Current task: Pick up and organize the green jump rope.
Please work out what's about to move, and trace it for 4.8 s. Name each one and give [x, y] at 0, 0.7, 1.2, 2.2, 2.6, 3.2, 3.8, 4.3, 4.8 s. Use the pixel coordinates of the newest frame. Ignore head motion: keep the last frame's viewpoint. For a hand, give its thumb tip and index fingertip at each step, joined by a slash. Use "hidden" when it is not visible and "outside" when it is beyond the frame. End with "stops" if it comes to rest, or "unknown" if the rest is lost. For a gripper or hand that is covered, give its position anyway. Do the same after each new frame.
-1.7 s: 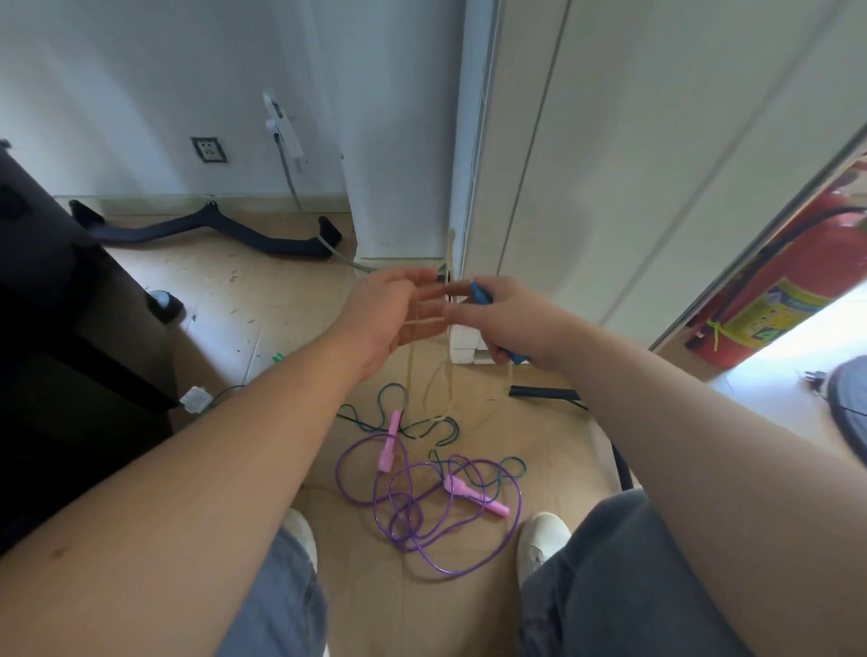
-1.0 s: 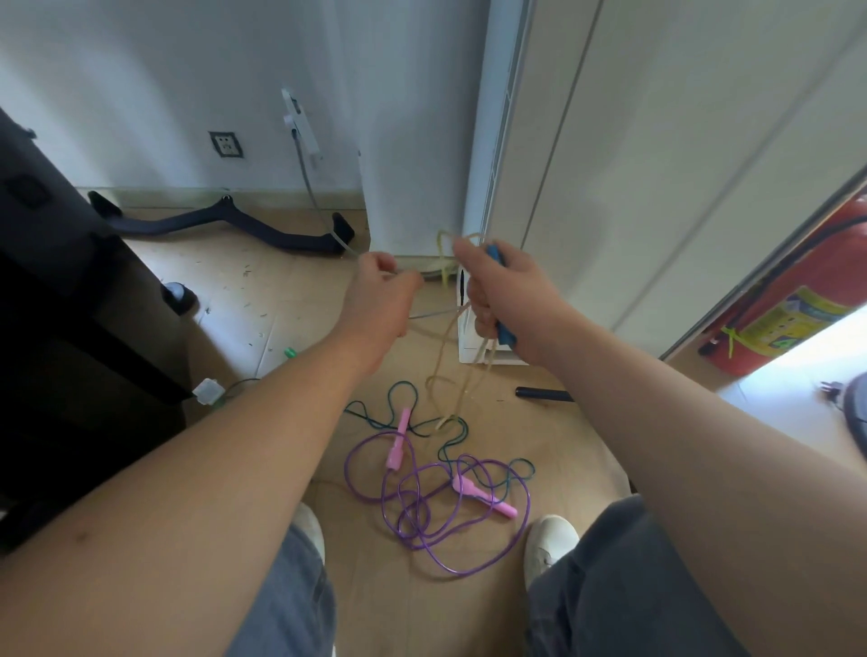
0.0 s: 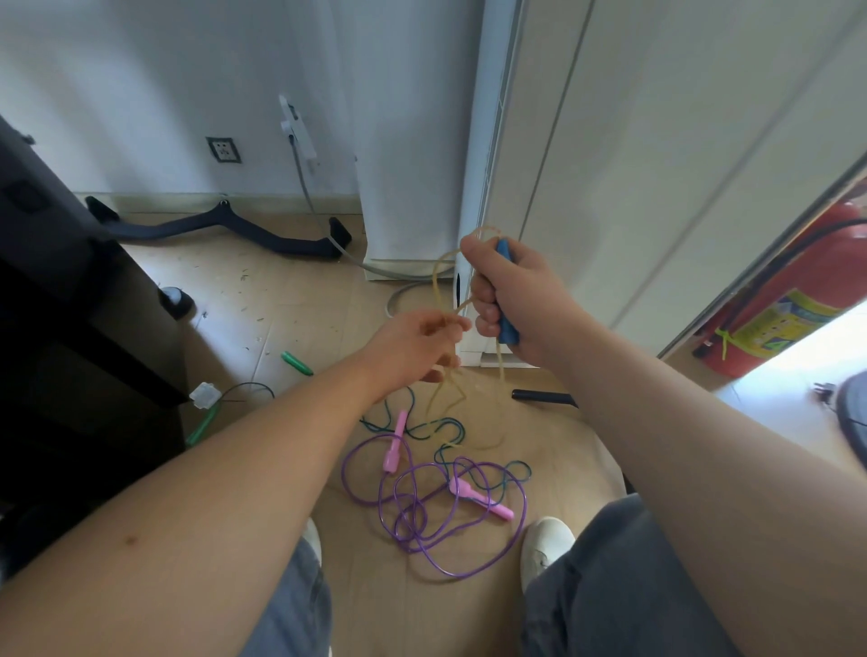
yellow jump rope with blue handles: [488, 301] [453, 319] [458, 288] [513, 306] [482, 322] [508, 307] [481, 324] [465, 341] [450, 349]
left hand: [459, 324]/[467, 320] [410, 282]/[427, 285] [439, 387]/[412, 334] [446, 353]/[446, 340] [437, 353]/[437, 335] [436, 406]/[454, 388] [479, 335]/[460, 294] [464, 299]/[442, 332] [455, 309]/[454, 339]
right hand: [462, 242]/[475, 265] [428, 311]/[447, 346] [437, 238]/[468, 310] [470, 275]/[492, 294] [468, 343]/[492, 335] [463, 271]/[496, 276] [469, 338]/[503, 345] [452, 355]/[474, 361] [439, 358]/[463, 359]

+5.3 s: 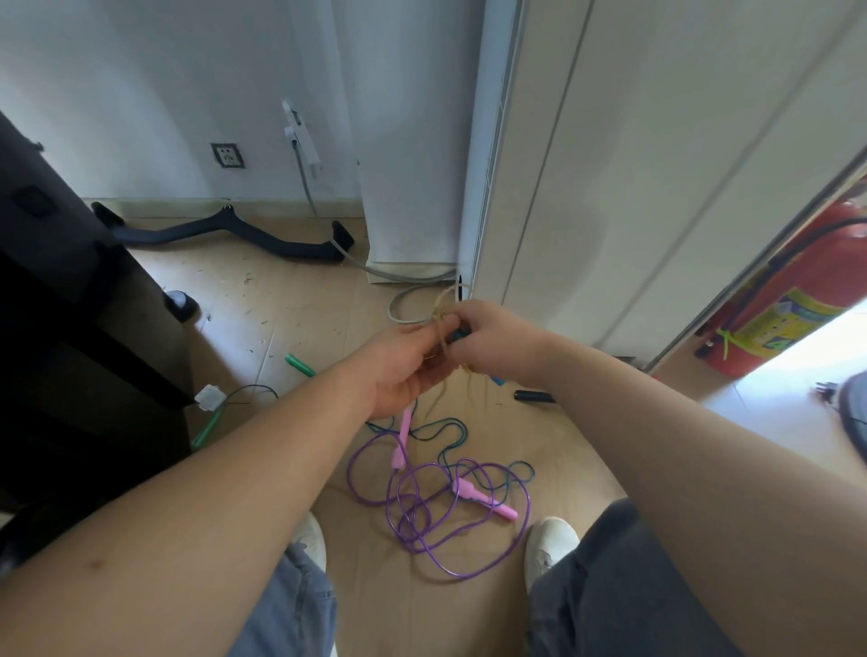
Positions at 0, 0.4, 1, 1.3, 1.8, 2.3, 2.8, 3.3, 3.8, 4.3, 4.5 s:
yellow jump rope with blue handles: [452, 341] [453, 356] [378, 326] [394, 342] [400, 319] [420, 338] [391, 315] [438, 349] [379, 311] [388, 333] [430, 371]
left hand: [453, 318]/[467, 330] [444, 326]/[457, 332] [374, 277]/[377, 284] [410, 327]/[400, 328] [389, 309]/[404, 284] [453, 314]/[456, 319] [419, 280]/[417, 265] [465, 347]/[475, 345] [389, 263]/[399, 255] [412, 305]/[411, 279] [467, 343]/[484, 345]
right hand: [451, 358]/[451, 351] [434, 313]/[431, 333] [499, 333]/[494, 345] [485, 295]/[477, 309] [490, 326]/[459, 339] [452, 289]/[467, 290] [426, 375]/[419, 381] [485, 248]/[463, 270] [426, 388]/[423, 395] [469, 279]/[463, 298] [493, 245]/[478, 265]

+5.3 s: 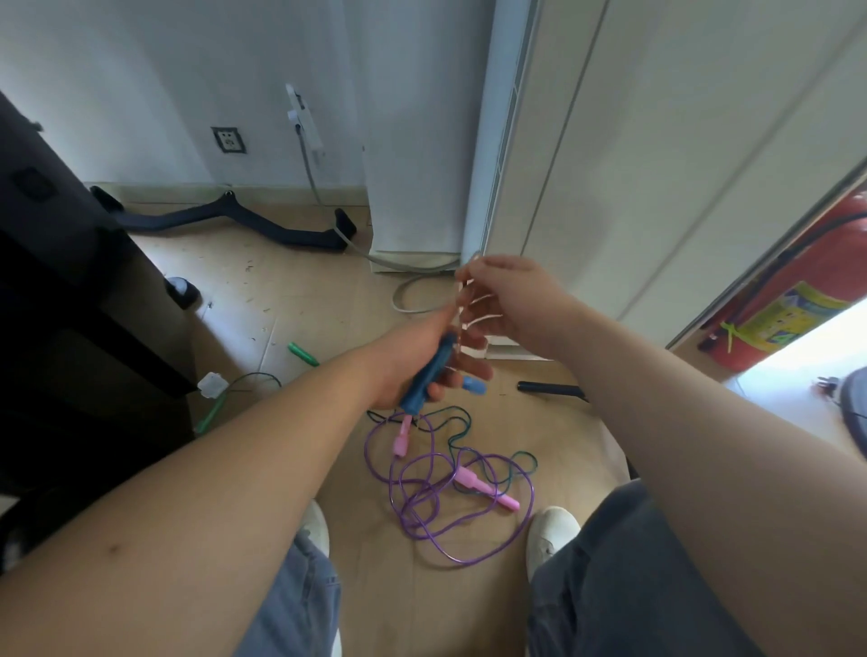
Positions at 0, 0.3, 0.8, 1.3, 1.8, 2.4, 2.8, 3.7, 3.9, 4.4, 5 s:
yellow jump rope with blue handles: [433, 368] [437, 354] [434, 319] [446, 313] [463, 320] [449, 323] [456, 352] [473, 281] [454, 296] [407, 333] [404, 393]
left hand: [461, 294]/[479, 345] [449, 286]/[454, 296] [429, 284]/[445, 283] [419, 264]/[445, 270] [424, 265]/[431, 281] [414, 378]/[420, 355] [453, 353]/[427, 364] [471, 318]/[458, 360] [493, 358]/[440, 369] [401, 303]/[378, 348] [446, 318]/[398, 342]
right hand: [469, 267]/[457, 282] [466, 336]/[452, 346] [443, 305]/[435, 307] [434, 316]/[420, 321] [464, 332]/[443, 346] [454, 337]/[456, 351] [451, 360]/[461, 365] [479, 296]/[493, 301] [478, 348]/[474, 349] [417, 351]/[434, 351] [428, 401]/[430, 390]

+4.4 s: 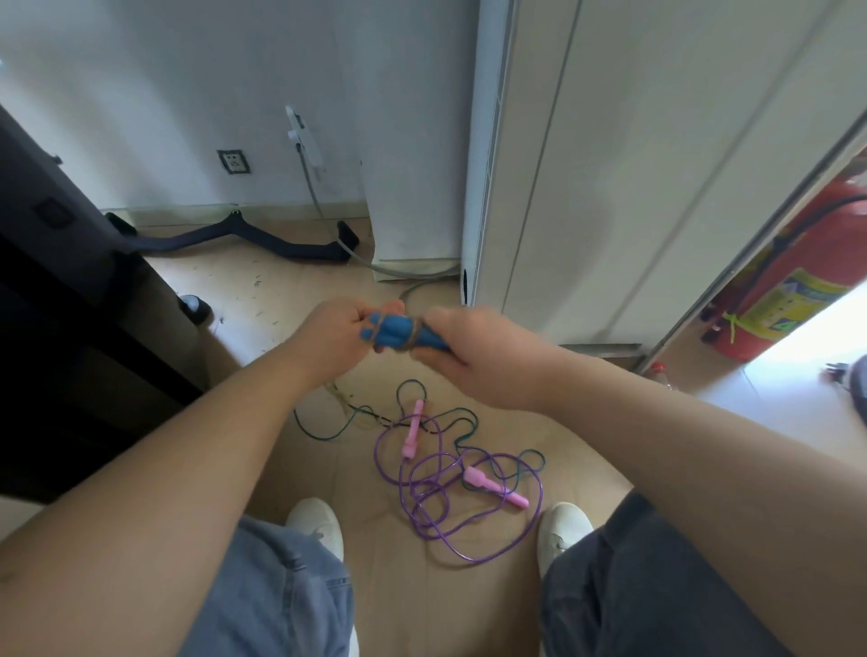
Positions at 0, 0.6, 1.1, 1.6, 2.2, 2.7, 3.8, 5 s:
yellow jump rope with blue handles: [404, 333] [403, 389] [479, 303] [398, 389] [473, 331] [415, 329] [493, 290] [453, 382]
left hand: [398, 306]/[378, 349] [439, 316]/[396, 342] [477, 333]/[456, 376] [427, 293]/[399, 338] [483, 353]/[439, 373] [391, 319]/[396, 334] [460, 323]/[442, 357] [471, 331]/[429, 349]
right hand: [413, 349]/[429, 348] [427, 396]/[429, 387] [484, 315]/[505, 316] [420, 400]/[420, 388] [498, 344]/[494, 338] [419, 349]/[437, 342] [491, 301]/[507, 309] [464, 390]/[475, 385]

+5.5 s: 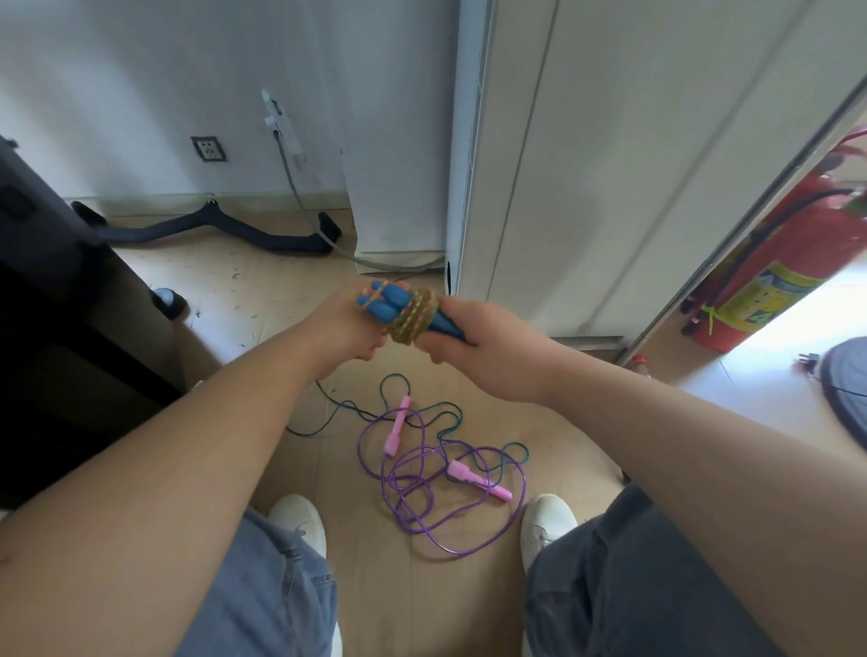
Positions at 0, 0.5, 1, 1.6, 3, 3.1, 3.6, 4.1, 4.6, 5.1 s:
yellow jump rope with blue handles: [413, 314] [441, 296] [422, 317] [443, 329] [453, 339] [452, 342] [446, 326] [456, 350] [451, 347] [476, 324]
left hand: [398, 307]/[404, 309] [411, 294]/[425, 297] [414, 309]/[417, 286] [431, 312]/[427, 282] [440, 304]/[435, 295] [438, 307]/[438, 297] [440, 296]/[447, 277] [449, 316]/[458, 300] [439, 293]/[448, 309] [431, 309]/[436, 335]
right hand: [418, 335]/[425, 336] [452, 307]/[458, 295] [440, 310]/[437, 273] [439, 298]/[430, 301] [460, 317]/[451, 311] [456, 323]/[447, 314] [460, 309]/[451, 285] [469, 330]/[457, 304] [446, 333]/[430, 298] [469, 352]/[427, 304]

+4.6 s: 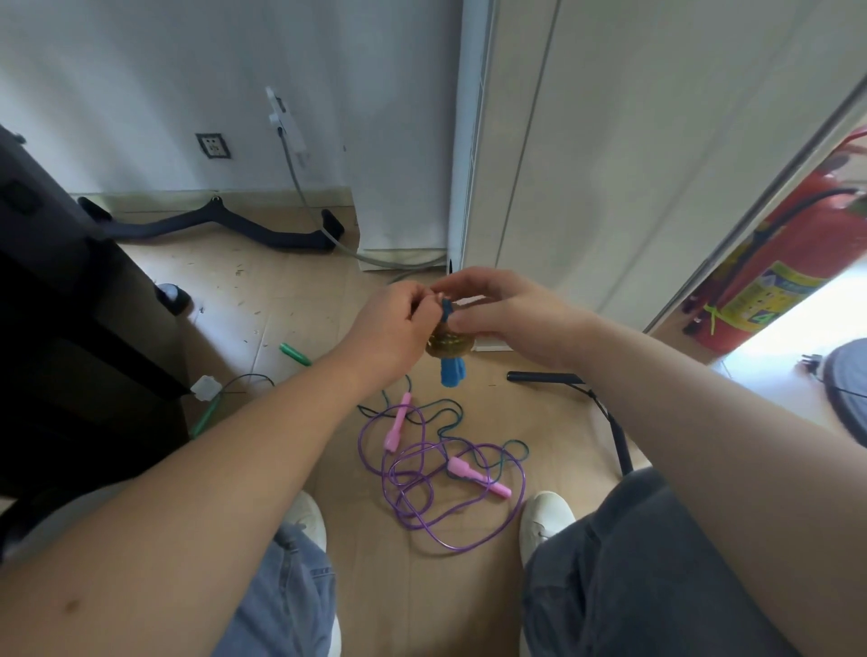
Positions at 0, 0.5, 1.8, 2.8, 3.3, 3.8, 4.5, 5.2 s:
yellow jump rope with blue handles: [450, 343] [474, 320] [456, 305] [471, 359] [477, 378] [477, 381] [461, 369] [454, 339]
left hand: [438, 289]/[447, 306] [430, 305]/[435, 330] [412, 281]/[428, 285] [431, 292]/[437, 284] [414, 311]/[438, 321] [406, 321]/[430, 327] [433, 309]/[440, 309] [443, 268]/[443, 262]
right hand: [445, 329]/[429, 294] [467, 348]/[426, 300] [431, 327]/[426, 288] [449, 323]/[432, 310] [439, 348]/[442, 333] [433, 359]/[444, 336] [450, 326]/[439, 324] [446, 284]/[449, 279]

